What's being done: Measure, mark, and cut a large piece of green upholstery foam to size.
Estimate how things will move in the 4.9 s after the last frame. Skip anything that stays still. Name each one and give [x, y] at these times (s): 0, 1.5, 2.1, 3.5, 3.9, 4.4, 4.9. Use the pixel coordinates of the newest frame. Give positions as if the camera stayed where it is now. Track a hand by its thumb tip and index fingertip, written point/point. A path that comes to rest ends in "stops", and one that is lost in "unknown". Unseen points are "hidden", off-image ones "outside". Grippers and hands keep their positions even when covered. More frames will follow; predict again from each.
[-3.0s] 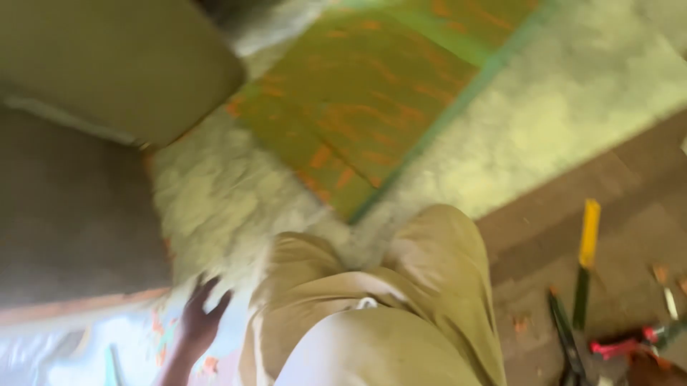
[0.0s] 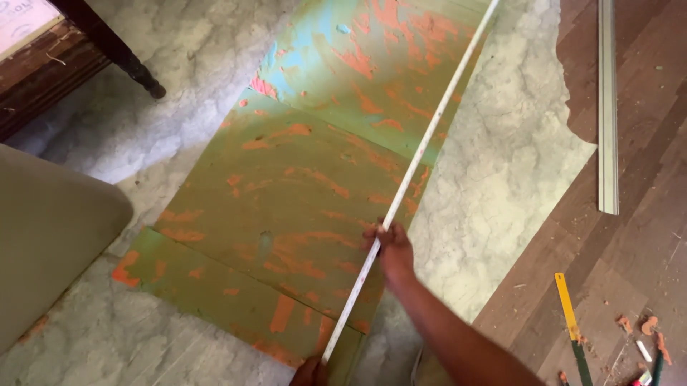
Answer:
white tape measure: [406, 184] [391, 206] [367, 263] [368, 266] [347, 249] [358, 241] [321, 233]
right hand: [382, 228]/[379, 221] [398, 219]/[395, 225] [412, 299]/[413, 291] [525, 346]/[521, 340] outside outside outside

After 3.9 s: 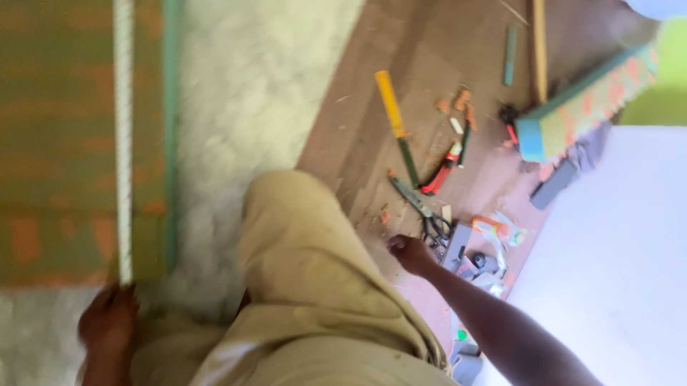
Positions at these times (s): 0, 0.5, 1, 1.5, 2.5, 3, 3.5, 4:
white tape measure: [123, 145] [122, 131] [87, 133] [116, 127] [86, 104] [42, 150] [33, 172] [36, 182]
green marker pen: [464, 145] [464, 145] [464, 145] [471, 156] [215, 145] [144, 232] [127, 256] [131, 269]
left hand: [150, 297]/[143, 278] [140, 289]/[139, 290] [117, 314]/[127, 318] [124, 327]/[127, 325] [133, 367]/[135, 360] [87, 357]/[100, 343] [78, 359]/[92, 348] [82, 359]/[98, 348]
right hand: [393, 246]/[393, 244] [443, 193]/[443, 197] [470, 184]/[478, 182] [459, 178]/[466, 184] [209, 160]/[217, 161] [98, 282]/[102, 270] [86, 319]/[85, 312] [92, 323]/[84, 320]

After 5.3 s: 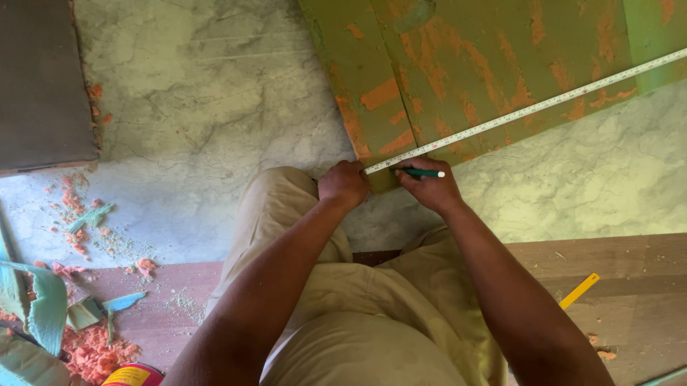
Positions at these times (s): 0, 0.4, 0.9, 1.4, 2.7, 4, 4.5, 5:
white tape measure: [523, 112] [536, 108] [658, 3] outside outside outside outside outside
green marker pen: [421, 173] [446, 173] [487, 209] [477, 225] [478, 229] [481, 227] [485, 142] outside
left hand: [364, 173]/[362, 174] [364, 173]/[363, 174] [379, 93]/[378, 94] [401, 55]/[396, 62] [359, 53]/[356, 60] [296, 31]/[296, 32] [301, 5]/[304, 10] [297, 1]/[301, 8]
right hand: [400, 176]/[399, 169] [415, 175]/[412, 169] [464, 204]/[461, 201] [462, 216]/[456, 214] [459, 221]/[456, 219] [455, 221]/[450, 219] [454, 145]/[454, 140] outside

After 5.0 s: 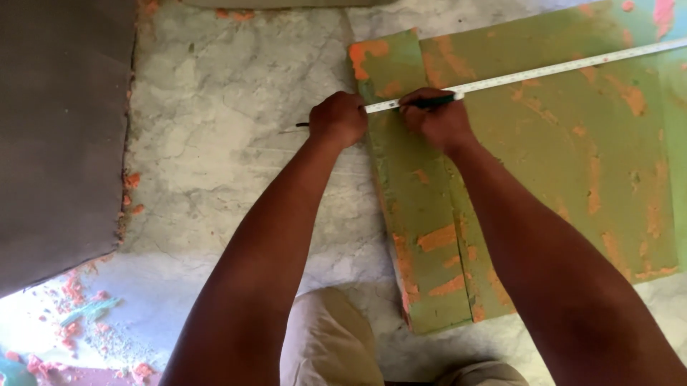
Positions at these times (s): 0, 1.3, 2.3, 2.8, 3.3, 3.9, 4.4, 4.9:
white tape measure: [521, 76] [517, 78] [607, 278] outside outside outside hidden hidden
green marker pen: [432, 102] [432, 104] [662, 295] outside outside outside outside outside
left hand: [361, 111]/[360, 116] [366, 109]/[367, 111] [425, 322]/[419, 321] outside outside outside outside outside
right hand: [420, 101]/[405, 102] [410, 116]/[405, 112] [668, 245]/[639, 248] outside outside outside outside outside

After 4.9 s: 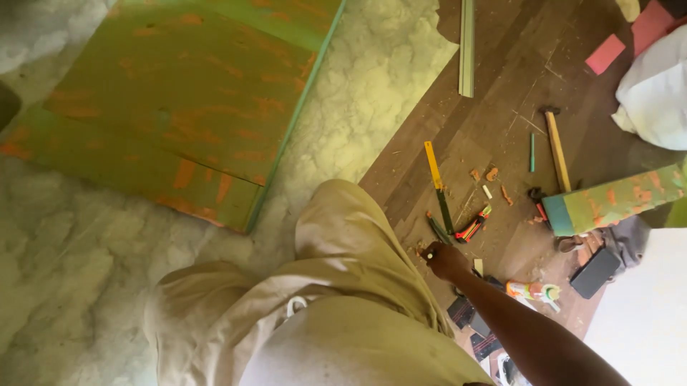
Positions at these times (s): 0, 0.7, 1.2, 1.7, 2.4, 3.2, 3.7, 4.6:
large green foam sheet with orange patches: [182, 91] [182, 91] [249, 17] [254, 11] [268, 9] stops
green marker pen: [432, 253] [377, 89] [351, 51] [363, 60] [356, 20] [359, 21] outside outside
left hand: [213, 333]/[208, 320] [152, 177]/[162, 191] unknown
right hand: [430, 264]/[426, 257] [365, 81]/[372, 91] [335, 50]/[355, 56] [345, 57]/[363, 65] [346, 24]/[356, 4] [350, 18]/[358, 10] outside outside

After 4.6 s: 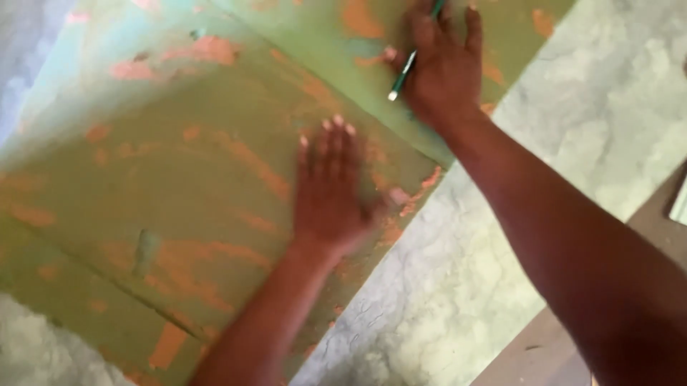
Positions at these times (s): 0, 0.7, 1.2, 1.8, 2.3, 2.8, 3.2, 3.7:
green marker pen: [412, 59] [375, 79] [322, 22] [323, 45] [316, 61] [307, 64] [317, 60] [320, 58]
left hand: [409, 194]/[352, 125] [380, 173]/[330, 112] [316, 116]/[268, 57] [297, 107]/[256, 55] [296, 118]/[259, 57] [265, 83]/[217, 25] [270, 84]/[253, 23] [271, 80]/[254, 26]
right hand: [401, 41]/[426, 2] [373, 57]/[383, 21] [319, 7]/outside [308, 44]/[308, 12] [299, 66]/[291, 38] [292, 66]/[280, 34] [301, 65]/[291, 34] [302, 59]/[297, 31]

